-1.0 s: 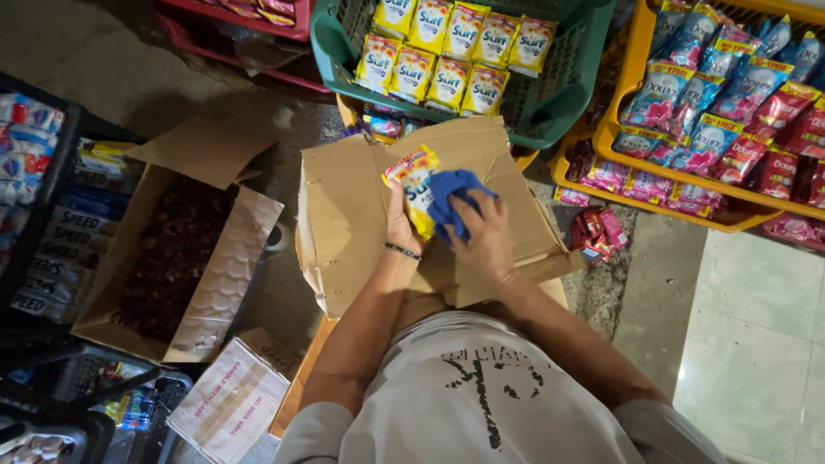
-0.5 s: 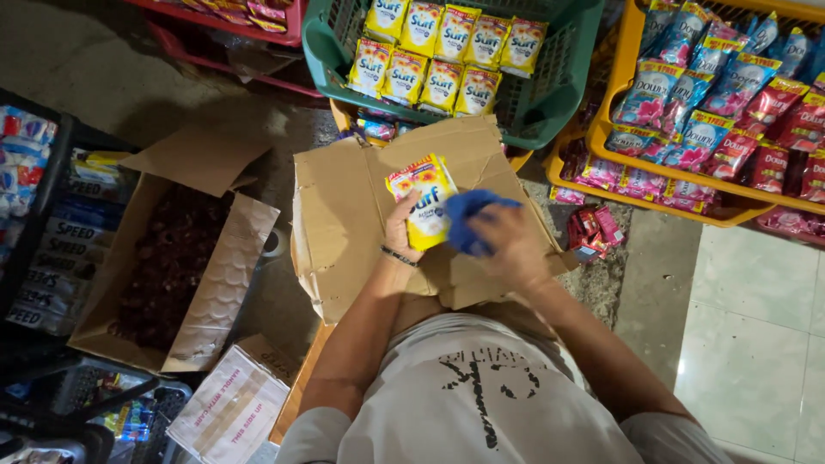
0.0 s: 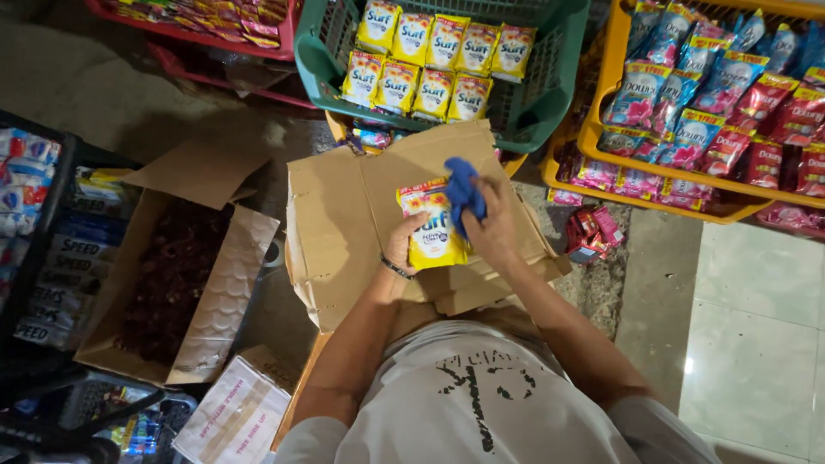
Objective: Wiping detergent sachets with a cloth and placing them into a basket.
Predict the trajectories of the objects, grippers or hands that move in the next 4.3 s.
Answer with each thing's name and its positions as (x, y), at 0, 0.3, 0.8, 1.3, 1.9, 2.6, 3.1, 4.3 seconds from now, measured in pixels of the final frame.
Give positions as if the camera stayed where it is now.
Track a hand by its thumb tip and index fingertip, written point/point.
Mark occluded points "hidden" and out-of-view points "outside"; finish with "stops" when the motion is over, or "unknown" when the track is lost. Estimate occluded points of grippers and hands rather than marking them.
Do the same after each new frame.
yellow Surf detergent sachet bundle: (432, 224) (433, 225) (430, 220) (449, 251) (422, 215) (417, 221) (437, 206) (476, 151)
blue cloth: (463, 193) (454, 160) (487, 218) (421, 199) (476, 234) (451, 294) stops
flattened brown cardboard sheet: (410, 224) (410, 224) (410, 224) (410, 224) (410, 224) (413, 248) (422, 255) (425, 224)
left hand: (422, 215)/(438, 207) (423, 216)/(441, 206) (418, 208)/(439, 203) (447, 237)/(442, 207) (409, 207)/(422, 193) (377, 208)/(412, 196) (405, 184)/(441, 182) (442, 133)/(461, 139)
right hand: (467, 212)/(471, 182) (461, 182)/(465, 151) (495, 232)/(498, 205) (421, 223)/(419, 199) (478, 249)/(483, 226) (512, 237)/(523, 215) (522, 269)/(534, 246) (493, 157)/(482, 145)

